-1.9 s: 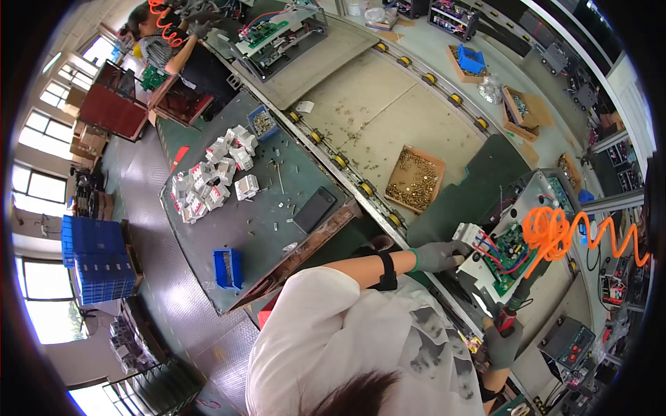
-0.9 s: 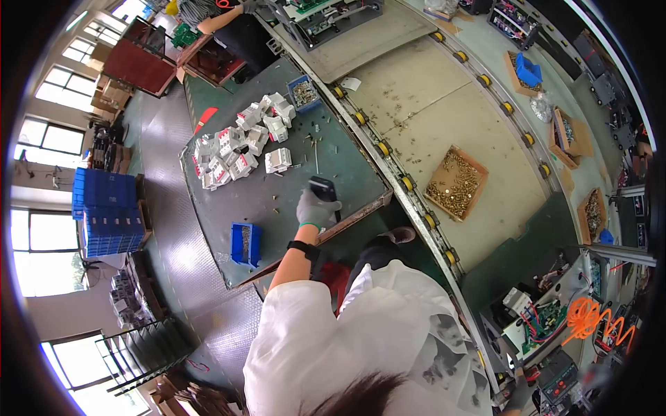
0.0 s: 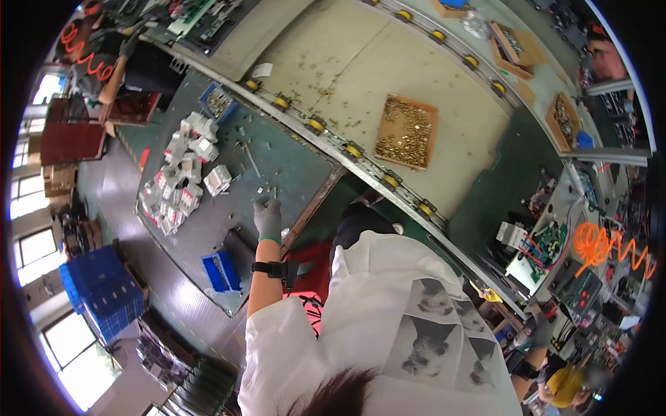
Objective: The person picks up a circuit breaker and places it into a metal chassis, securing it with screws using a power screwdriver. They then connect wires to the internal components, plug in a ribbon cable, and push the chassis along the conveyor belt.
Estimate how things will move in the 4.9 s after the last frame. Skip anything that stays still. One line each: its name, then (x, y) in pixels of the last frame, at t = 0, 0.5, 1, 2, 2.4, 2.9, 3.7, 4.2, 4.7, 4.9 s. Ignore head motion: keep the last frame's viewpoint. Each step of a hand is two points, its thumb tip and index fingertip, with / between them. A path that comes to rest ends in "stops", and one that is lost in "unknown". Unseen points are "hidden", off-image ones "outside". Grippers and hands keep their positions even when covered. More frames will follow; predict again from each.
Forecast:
red and grey power screwdriver: (547, 310) (547, 316) (541, 318) hidden hidden (544, 322) (502, 320) (471, 313) (486, 318) (486, 314)
left hand: (276, 201)/(265, 197) (415, 154)/(421, 147) (403, 151)/(403, 139) (340, 124)/(339, 120) (416, 130)/(421, 121) (488, 202)/(487, 210) (486, 312)/(494, 300) (465, 295)/(475, 291) (502, 248)/(501, 247) (497, 241)/(496, 241)
right hand: (535, 309)/(540, 305) (532, 310)/(538, 307) (530, 313)/(539, 306) (539, 312)/(541, 309) (541, 301)/(541, 300) (535, 311)/(547, 304) (495, 362)/(499, 355) (463, 328)/(463, 311) (475, 335)/(476, 324) (475, 332)/(477, 323)

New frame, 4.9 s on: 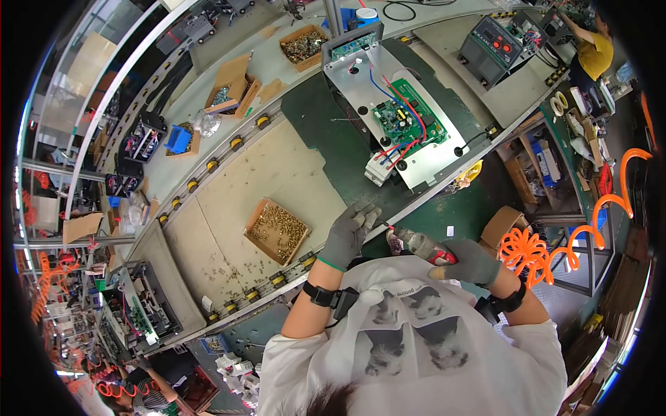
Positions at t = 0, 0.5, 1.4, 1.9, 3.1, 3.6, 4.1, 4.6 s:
red and grey power screwdriver: (428, 249) (413, 247) (401, 244) (403, 244) (455, 233) (467, 242) (474, 243) (484, 241)
white circuit breaker: (379, 170) (379, 170) (379, 170) (379, 170) (378, 171) (350, 148) (397, 89) (471, 92)
left hand: (359, 209)/(367, 203) (342, 206)/(354, 208) (341, 209)/(352, 209) (346, 208)/(355, 208) (361, 165)/(381, 169) (354, 186)/(346, 157) (406, 111)/(390, 85) (451, 123)/(438, 77)
right hand: (433, 274)/(438, 256) (418, 272)/(428, 258) (406, 270)/(414, 254) (405, 269)/(419, 253) (451, 266)/(458, 257) (464, 271)/(466, 261) (468, 271)/(471, 260) (476, 267)/(478, 262)

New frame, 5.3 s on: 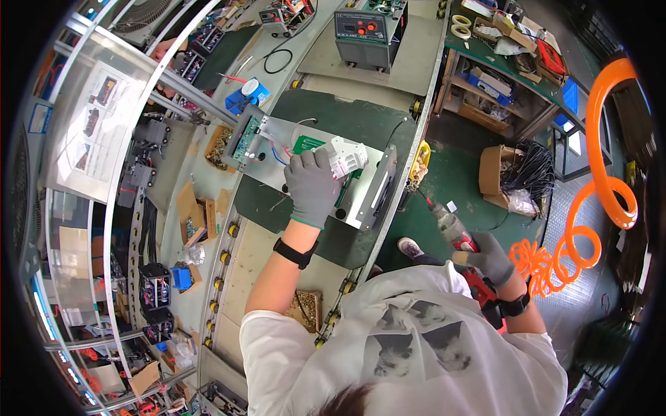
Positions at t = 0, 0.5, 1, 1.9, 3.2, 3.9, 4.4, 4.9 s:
red and grey power screwdriver: (456, 232) (453, 226) (450, 206) (419, 156) (405, 148) (410, 155) (440, 175) (450, 225)
white circuit breaker: (347, 157) (355, 170) (361, 168) (358, 173) (358, 181) (368, 192) (364, 194) (372, 189)
left hand: (335, 174)/(313, 155) (335, 182)/(341, 167) (355, 180)/(353, 178) (349, 181)/(345, 166) (354, 194)/(351, 172) (357, 218)/(360, 178) (334, 215)/(327, 188) (317, 255)/(318, 243)
right hand: (454, 258)/(460, 252) (452, 253)/(457, 249) (446, 229)/(451, 231) (413, 178)/(416, 178) (394, 155)/(397, 162) (392, 179)/(413, 164) (429, 199)/(436, 189) (450, 247)/(449, 243)

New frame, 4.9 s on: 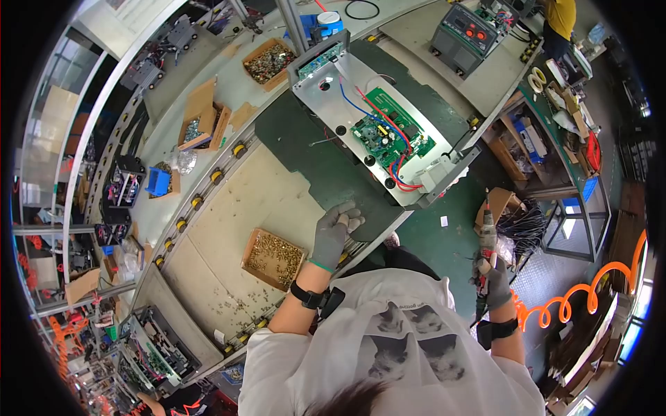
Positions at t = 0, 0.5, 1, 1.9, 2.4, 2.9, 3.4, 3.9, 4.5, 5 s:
red and grey power screwdriver: (487, 241) (477, 269) (485, 259) (451, 230) (451, 234) (447, 231) (474, 231) (458, 229) (462, 245) (478, 271)
left hand: (348, 215)/(353, 203) (381, 229)/(379, 215) (429, 206)/(416, 159) (424, 203)/(418, 174) (411, 188)/(406, 160) (427, 194)/(422, 169) (434, 199)/(428, 180) (417, 195)/(412, 172) (379, 215)/(375, 204) (432, 238)/(432, 230)
right hand: (481, 261)/(477, 256) (472, 289)/(471, 285) (483, 282)/(482, 272) (452, 253)/(446, 244) (451, 259)/(448, 251) (446, 256)/(446, 244) (480, 241)/(466, 231) (458, 249)/(450, 241) (474, 284)/(473, 271) (477, 297)/(480, 277)

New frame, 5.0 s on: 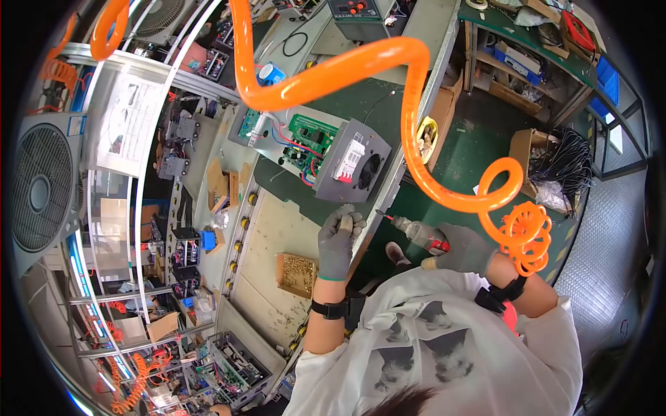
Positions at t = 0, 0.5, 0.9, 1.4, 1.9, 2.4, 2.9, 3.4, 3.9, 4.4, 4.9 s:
red and grey power screwdriver: (425, 236) (410, 245) (410, 244) (392, 205) (377, 194) (378, 193) (374, 191) (430, 204) (454, 194) (419, 151) hidden
white circuit breaker: (351, 161) (351, 161) (351, 161) (351, 161) (351, 161) (351, 161) (351, 161) (353, 160) (337, 190) (316, 236) (311, 238)
metal chassis with circuit boards: (312, 144) (312, 144) (312, 144) (312, 144) (312, 144) (312, 144) (312, 144) (308, 140) (297, 167) (282, 197) (283, 198)
dark green conveyor pallet: (302, 182) (302, 182) (302, 182) (302, 182) (302, 182) (302, 182) (302, 182) (291, 179) (307, 170) (316, 182) (327, 183)
black cable with white connector: (379, 103) hidden hidden hidden hidden hidden hidden (379, 102) (367, 127) (349, 169) (347, 170)
left hand: (349, 217)/(352, 209) (348, 216)/(357, 217) (356, 217)/(359, 214) (337, 174)/(326, 163) (334, 173)/(325, 165) (337, 173)/(325, 164) (338, 174)/(325, 162) (338, 170)/(329, 164) (324, 201)/(316, 194) (310, 242)/(303, 235) (306, 246)/(301, 242)
right hand: (426, 267)/(438, 242) (412, 276)/(420, 247) (411, 274)/(421, 246) (381, 224)/(382, 197) (379, 224)/(383, 197) (371, 217)/(399, 214) (367, 216)/(397, 214) (435, 230)/(445, 208) (465, 211)/(470, 198) (424, 169)/(431, 160) (431, 161)/(434, 153)

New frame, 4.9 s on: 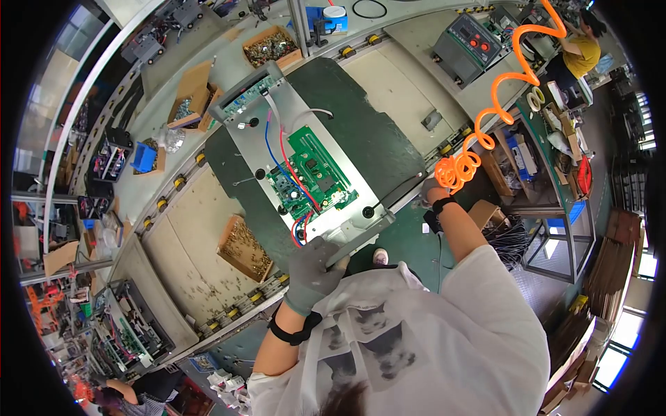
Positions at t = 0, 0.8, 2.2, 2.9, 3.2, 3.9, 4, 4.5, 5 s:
dark green conveyor pallet: (317, 161) (298, 172) stops
black cable with white connector: (399, 186) (335, 193) (325, 206) (320, 204) (339, 192) (290, 215) (291, 219) (290, 207) (287, 200)
left hand: (347, 259)/(341, 251) (320, 217)/(316, 193) (290, 236)/(285, 227) (283, 234)/(278, 223) (278, 206)/(272, 199) (281, 230)/(278, 221) (292, 231)/(289, 222) (288, 218)/(286, 214) (281, 206)/(280, 202)
right hand: (427, 197)/(432, 192) (349, 203)/(340, 190) (339, 195)/(341, 191) (347, 191)/(344, 192) (331, 176)/(331, 175) (276, 164)/(263, 173) (276, 162)/(265, 173) (275, 160)/(268, 166) (274, 161)/(268, 160)

